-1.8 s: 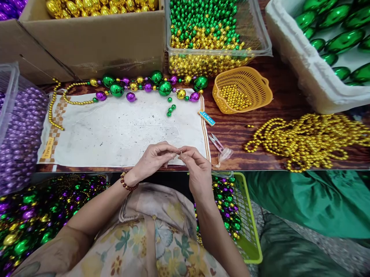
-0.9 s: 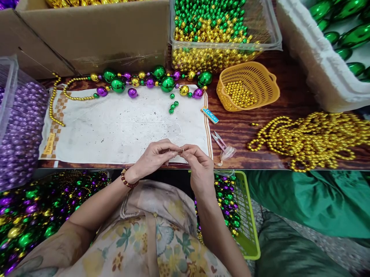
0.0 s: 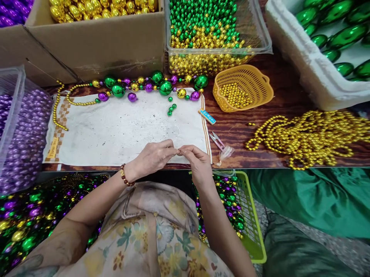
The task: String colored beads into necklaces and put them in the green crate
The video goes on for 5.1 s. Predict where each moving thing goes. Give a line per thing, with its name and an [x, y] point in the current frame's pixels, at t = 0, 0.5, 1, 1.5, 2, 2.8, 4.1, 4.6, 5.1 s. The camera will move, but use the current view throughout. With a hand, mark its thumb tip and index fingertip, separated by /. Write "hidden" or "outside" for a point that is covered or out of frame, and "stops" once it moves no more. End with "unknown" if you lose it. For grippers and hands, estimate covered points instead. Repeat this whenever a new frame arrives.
long beading needle with thread: [178, 151] hidden hidden hidden [191, 139] [177, 134] hidden hidden [154, 127]
small green bead: [170, 112] [170, 112] [170, 112] [170, 112] [171, 111] [157, 110] hidden hidden [158, 134]
left hand: [174, 153]/[180, 155] [145, 151]/[155, 145] [178, 173]/[185, 170] [173, 145]/[175, 142] [172, 116]/[171, 113] [156, 107]/[159, 108] [52, 35]/[53, 29] [56, 36]/[57, 37] unknown

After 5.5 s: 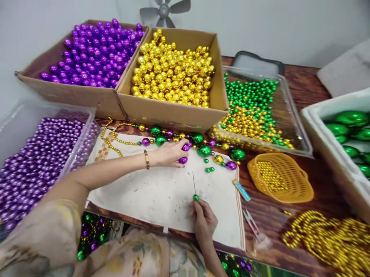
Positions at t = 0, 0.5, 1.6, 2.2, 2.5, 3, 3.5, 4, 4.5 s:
long beading needle with thread: [194, 185] [199, 183] [209, 206] [203, 204] [201, 202] [201, 203] [206, 206] [202, 200] [198, 197]
small green bead: [196, 198] [201, 199] [215, 229] [210, 227] [208, 225] [208, 227] [210, 223] [208, 218] [203, 214]
large purple bead: [183, 160] [192, 163] [211, 192] [211, 188] [212, 189] [209, 187] [218, 201] [209, 190] [214, 196]
large purple bead: [186, 148] [192, 152] stops
left hand: [185, 166]/[185, 160] [191, 168]/[193, 160] [214, 201]/[215, 186] [214, 192]/[208, 178] [215, 192]/[209, 178] [212, 189]/[206, 177] [221, 205]/[215, 188] [212, 195]/[204, 181] [220, 205]/[211, 186]
right hand: [195, 201]/[192, 202] [200, 202]/[196, 203] [216, 236]/[210, 233] [211, 235]/[206, 233] [210, 233]/[204, 230] [209, 234]/[202, 230] [211, 230]/[204, 227] [210, 225]/[203, 223] [202, 219]/[198, 218]

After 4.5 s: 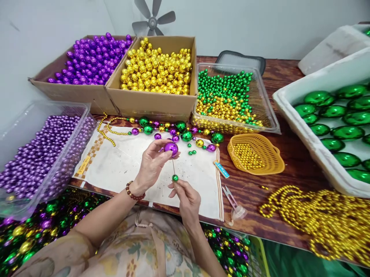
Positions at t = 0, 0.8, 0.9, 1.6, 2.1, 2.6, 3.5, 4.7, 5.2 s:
long beading needle with thread: [173, 166] [181, 167] [180, 166] [189, 161] [211, 164] [205, 175] [205, 165] [191, 149] [226, 178]
small green bead: [175, 178] [181, 171] [181, 172] [186, 179] [206, 185] [203, 191] [208, 186] [189, 175] hidden
large purple bead: [171, 149] [179, 158] [179, 158] [188, 168] [208, 175] [204, 184] [206, 175] [191, 165] [184, 187]
small gold bead: hidden hidden hidden hidden hidden hidden [228, 121] [193, 155] [160, 157]
left hand: [173, 153]/[171, 144] [182, 159]/[182, 150] [181, 158]/[181, 152] [195, 168]/[192, 163] [204, 152]/[204, 149] unknown
right hand: [176, 183]/[172, 183] [181, 174]/[179, 176] [181, 176]/[179, 177] [187, 184]/[185, 184] [204, 188]/[202, 190] [205, 194]/[202, 197] [211, 191]/[207, 194] [193, 180]/[190, 182] [210, 178]/[210, 178]

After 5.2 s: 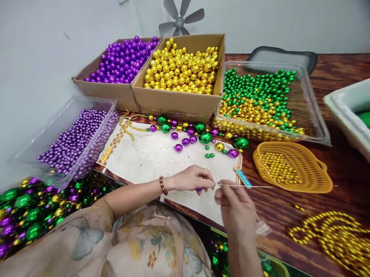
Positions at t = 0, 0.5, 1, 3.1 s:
long beading needle with thread: [249, 186] [331, 221] outside hidden
small gold bead: [176, 156] [156, 155] hidden hidden
left hand: [217, 189]/[212, 191] [157, 156]/[157, 157] [143, 154]/[146, 153] outside
right hand: [229, 183]/[229, 184] [297, 214]/[300, 224] outside unknown

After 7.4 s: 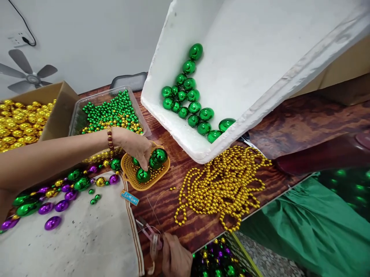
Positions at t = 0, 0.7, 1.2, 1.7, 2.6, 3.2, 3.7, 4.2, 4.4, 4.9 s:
long beading needle with thread: [155, 215] [156, 215] [143, 224] [120, 239] outside outside outside [35, 269] [60, 239] [76, 224]
large green ball bead: [206, 115] [209, 111] [128, 174] outside outside outside outside outside [38, 274] [73, 248]
right hand: [165, 242]/[161, 232] [166, 242]/[162, 233] [163, 241]/[161, 234] outside outside outside outside outside outside [70, 269]/[82, 266]

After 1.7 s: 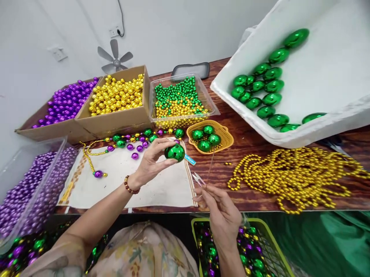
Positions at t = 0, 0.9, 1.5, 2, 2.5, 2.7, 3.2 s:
long beading needle with thread: [210, 168] [142, 179] [146, 181] [144, 182] [143, 171] [153, 163] [158, 160]
large green ball bead: [175, 153] [116, 152] [117, 163] [113, 164] [134, 166] [149, 172] [158, 172]
left hand: [176, 162]/[176, 144] [112, 149]/[119, 144] [121, 169]/[119, 154] [117, 171]/[117, 155] [135, 169]/[136, 158] [145, 175]/[147, 163] [133, 160]/[135, 156]
right hand: [203, 192]/[201, 188] [145, 200]/[144, 201] [146, 193]/[143, 194] [144, 192]/[141, 194] [143, 184]/[145, 184] [149, 182]/[151, 187] [157, 181]/[160, 185]

